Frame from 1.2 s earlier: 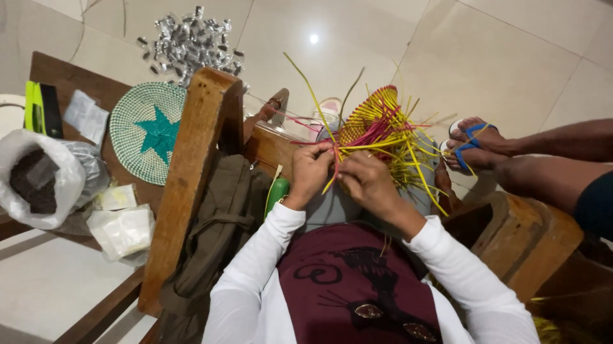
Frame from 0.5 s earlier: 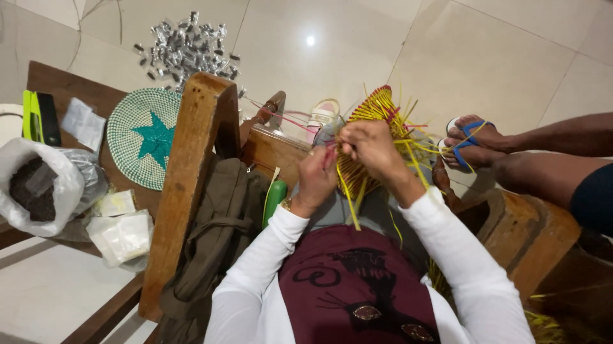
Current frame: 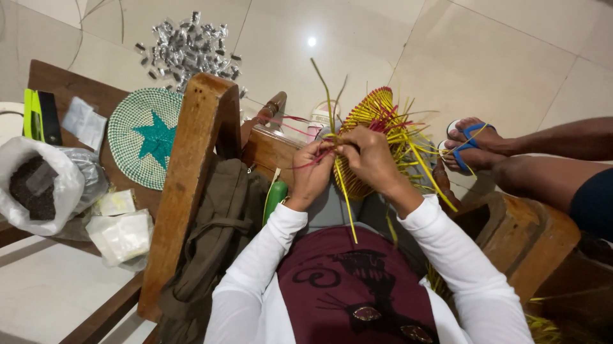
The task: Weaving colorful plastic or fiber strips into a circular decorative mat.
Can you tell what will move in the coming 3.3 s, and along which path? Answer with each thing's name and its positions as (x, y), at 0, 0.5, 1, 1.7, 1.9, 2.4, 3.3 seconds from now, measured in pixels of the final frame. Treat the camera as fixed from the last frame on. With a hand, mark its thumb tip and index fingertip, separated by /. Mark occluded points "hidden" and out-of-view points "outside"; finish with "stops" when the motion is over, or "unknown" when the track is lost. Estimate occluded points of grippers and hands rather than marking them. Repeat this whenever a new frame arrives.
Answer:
right hand: (338, 147)/(336, 143) (336, 143)/(336, 148) (343, 170)/(346, 172) (350, 164)/(352, 168) (351, 167)/(351, 172) (331, 112)/(322, 118) (340, 154)/(334, 147)

